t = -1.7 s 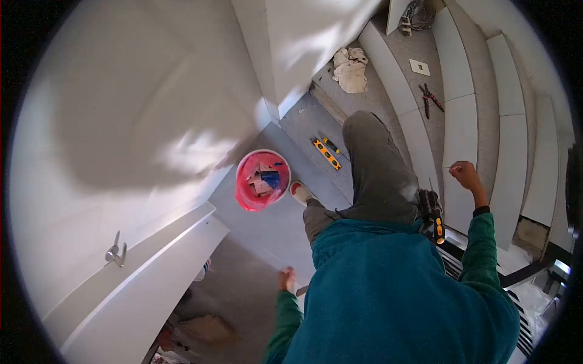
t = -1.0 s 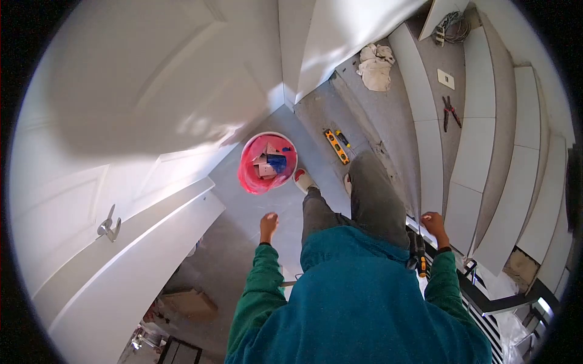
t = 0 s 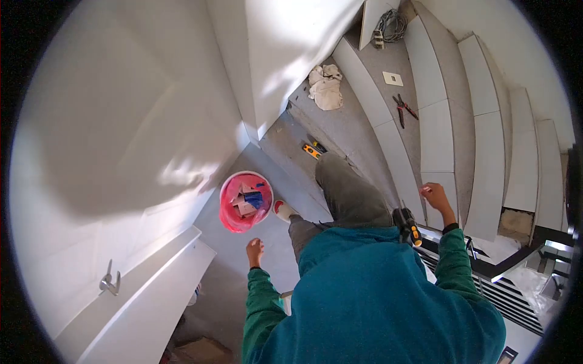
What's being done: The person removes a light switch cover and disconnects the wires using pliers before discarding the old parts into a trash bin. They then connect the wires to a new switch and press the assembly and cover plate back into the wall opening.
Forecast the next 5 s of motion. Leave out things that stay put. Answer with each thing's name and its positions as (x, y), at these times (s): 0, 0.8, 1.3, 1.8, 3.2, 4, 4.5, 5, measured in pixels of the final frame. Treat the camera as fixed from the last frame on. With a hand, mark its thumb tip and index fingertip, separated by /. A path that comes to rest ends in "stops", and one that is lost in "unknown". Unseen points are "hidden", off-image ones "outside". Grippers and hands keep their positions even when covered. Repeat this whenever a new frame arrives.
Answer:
yellow-handled pliers: hidden hidden hidden hidden hidden (476, 161) (476, 179) (473, 172)
left hand: (258, 238)/(258, 237) (324, 161)/(318, 155) (440, 130)/(430, 121) (322, 124)/(314, 116) (475, 136)/(473, 140) (471, 142)/(467, 145) (470, 167)/(467, 167) (466, 167)/(463, 165)
right hand: (421, 189)/(421, 191) (455, 155)/(453, 156) (487, 148)/(483, 149) (451, 227)/(441, 226) (470, 186)/(470, 184) (479, 176)/(480, 170) (480, 190)/(484, 180) (477, 189)/(480, 172)

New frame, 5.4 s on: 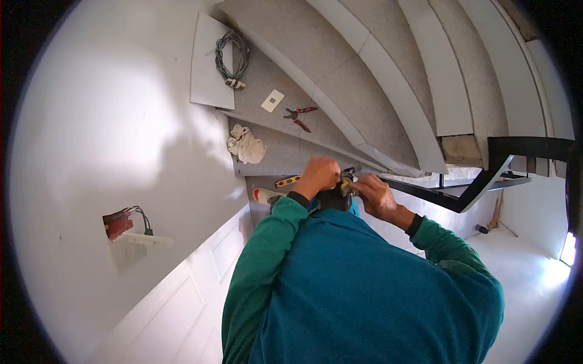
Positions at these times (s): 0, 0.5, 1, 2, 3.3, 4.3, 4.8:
yellow-handled pliers: (347, 186) (327, 130) (273, 167) (210, 213) (187, 220) (187, 214) (188, 220)
white light switch assembly: (148, 238) (148, 238) (148, 238) (162, 243) (162, 241) (162, 246) (167, 247)
left hand: (334, 181)/(334, 178) (320, 148)/(316, 121) (251, 152)/(259, 147) (139, 252)/(143, 228) (140, 249)/(145, 228) (140, 252)/(145, 230) (145, 254)/(150, 234)
right hand: (359, 194)/(351, 183) (324, 139)/(319, 115) (270, 183)/(269, 163) (235, 223)/(230, 220) (204, 228)/(197, 222) (198, 227)/(195, 218) (200, 231)/(194, 219)

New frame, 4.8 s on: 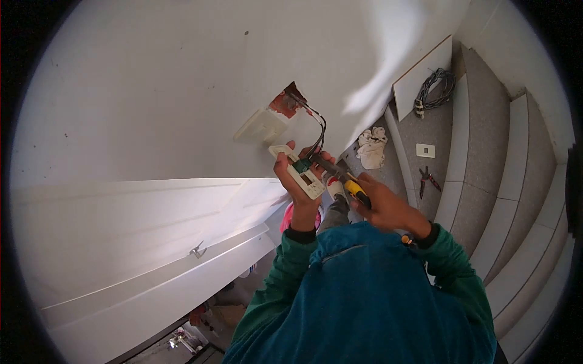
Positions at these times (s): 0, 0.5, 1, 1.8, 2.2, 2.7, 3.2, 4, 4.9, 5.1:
yellow-handled pliers: (348, 183) (352, 167) (338, 167) (349, 181) (351, 178) (332, 174) (344, 171) (340, 171) (348, 163) (343, 164)
white light switch assembly: (297, 171) (294, 169) (293, 173) (297, 168) (300, 178) (291, 174) (311, 172) (299, 175) stops
left hand: (276, 155)/(294, 143) (272, 153)/(288, 137) (272, 149)/(302, 141) (322, 179)/(289, 150) (314, 173)/(298, 168) (313, 174)/(306, 170) (291, 154)/(315, 146) (285, 161)/(301, 154) (284, 159)/(308, 150) (282, 161)/(308, 149)
right hand: (352, 204)/(351, 187) (356, 188)/(354, 172) (345, 185)/(343, 172) (353, 201)/(351, 193) (357, 202)/(360, 195) (338, 197)/(353, 190) (351, 191)/(358, 182) (346, 191)/(358, 183) (359, 179)/(365, 170) (353, 181)/(360, 173)

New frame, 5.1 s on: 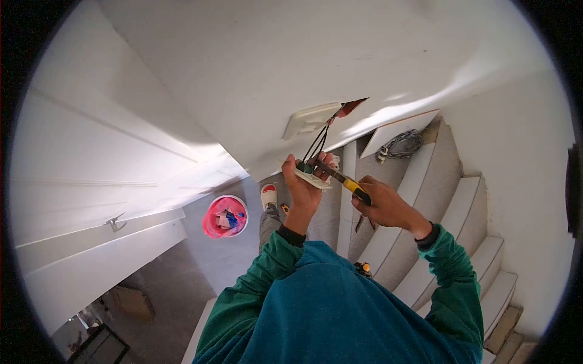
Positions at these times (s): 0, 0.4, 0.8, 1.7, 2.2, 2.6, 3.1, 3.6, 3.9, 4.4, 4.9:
yellow-handled pliers: (347, 183) (346, 186) (345, 189) (406, 289) (381, 308) (396, 299) (368, 286) (377, 288) (374, 289) (389, 306) (368, 305)
white light switch assembly: (311, 176) (310, 177) (311, 178) (331, 169) stops
left hand: (285, 156)/(309, 155) (287, 154)/(312, 158) (288, 154)/(306, 161) (374, 255)/(372, 247) (377, 267)/(380, 265) (378, 260)/(381, 259) (374, 260)/(376, 257) (380, 281)/(382, 278) (372, 276)/(373, 276) (364, 274)/(362, 274) (360, 271)/(357, 270)
right hand: (355, 203)/(358, 196) (353, 204)/(356, 197) (352, 209)/(355, 200) (404, 291)/(403, 286) (379, 312)/(381, 305) (393, 303)/(396, 296) (364, 290)/(371, 279) (375, 294)/(378, 287) (370, 296)/(375, 285) (388, 309)/(387, 304) (365, 309)/(368, 302)

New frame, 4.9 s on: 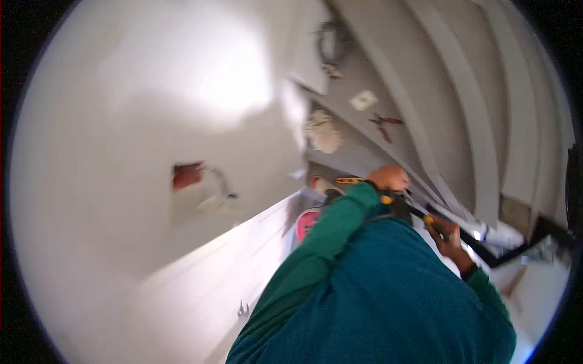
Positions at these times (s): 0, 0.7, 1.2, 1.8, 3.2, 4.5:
white light switch assembly: (221, 203) (221, 203) (230, 165) (237, 146) (229, 149) (233, 145)
black switch wires: (219, 175) (219, 175) (219, 175) (219, 177) (208, 189) (214, 169)
left hand: (404, 188)/(404, 187) (242, 224)/(239, 213) (223, 186)/(232, 170) (215, 179)/(212, 172) (214, 186)/(209, 177) (201, 171)/(202, 163)
right hand: (428, 229)/(427, 218) (422, 196)/(416, 178) (223, 190)/(217, 144) (226, 148)/(224, 128) (191, 161)/(182, 151) (207, 191)/(178, 174)

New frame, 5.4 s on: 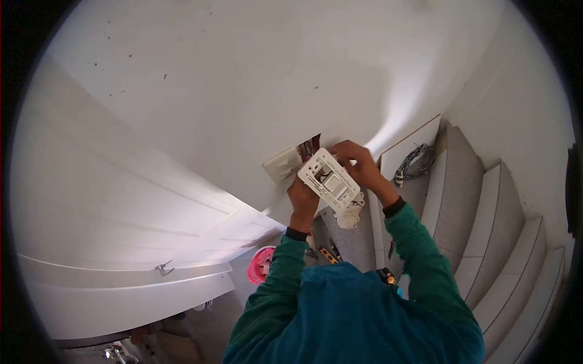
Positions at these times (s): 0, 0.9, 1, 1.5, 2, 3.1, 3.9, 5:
white light switch assembly: (329, 180) (252, 169) (251, 177) (227, 156) hidden hidden hidden hidden
black switch wires: (308, 151) (299, 159) (300, 166) (300, 166) hidden hidden hidden hidden
small clear plastic packet: hidden hidden hidden hidden hidden hidden (251, 275) (245, 287)
left hand: (318, 177)/(316, 169) (296, 184)/(290, 175) (304, 205)/(290, 197) (274, 323)/(276, 325) (278, 275)/(275, 271) (270, 264)/(269, 263) (250, 277)/(252, 276) (244, 291)/(245, 290)
right hand: (335, 163)/(329, 150) (353, 183)/(349, 173) (381, 197)/(380, 191) (387, 286)/(386, 286) (361, 252)/(361, 248) (326, 275)/(327, 274) (253, 275)/(251, 269) (247, 285)/(246, 284)

